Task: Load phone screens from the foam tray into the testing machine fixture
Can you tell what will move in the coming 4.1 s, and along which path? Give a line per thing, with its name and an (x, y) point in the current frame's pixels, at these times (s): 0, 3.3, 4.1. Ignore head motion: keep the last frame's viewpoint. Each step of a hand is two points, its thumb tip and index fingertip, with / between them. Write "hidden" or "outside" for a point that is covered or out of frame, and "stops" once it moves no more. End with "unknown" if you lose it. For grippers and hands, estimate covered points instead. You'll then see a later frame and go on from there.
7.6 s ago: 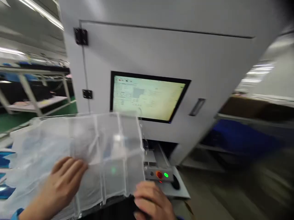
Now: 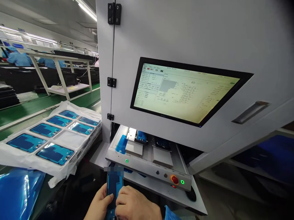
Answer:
phone screen with blue film: (142, 137) hidden (136, 155)
phone screen with blue film: (55, 153) (51, 159) (45, 155)
left hand: (115, 195)/(117, 187) (65, 163)/(65, 157) (53, 163)/(60, 155)

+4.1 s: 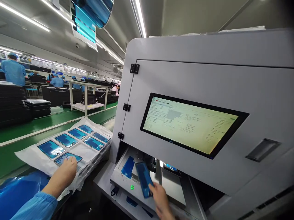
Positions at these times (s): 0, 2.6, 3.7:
phone screen with blue film: (144, 178) (110, 211) outside
phone screen with blue film: (68, 159) (150, 161) (150, 161)
left hand: (70, 168)/(76, 163) (107, 215)/(105, 206) outside
right hand: (148, 180)/(147, 184) (117, 212)/outside outside

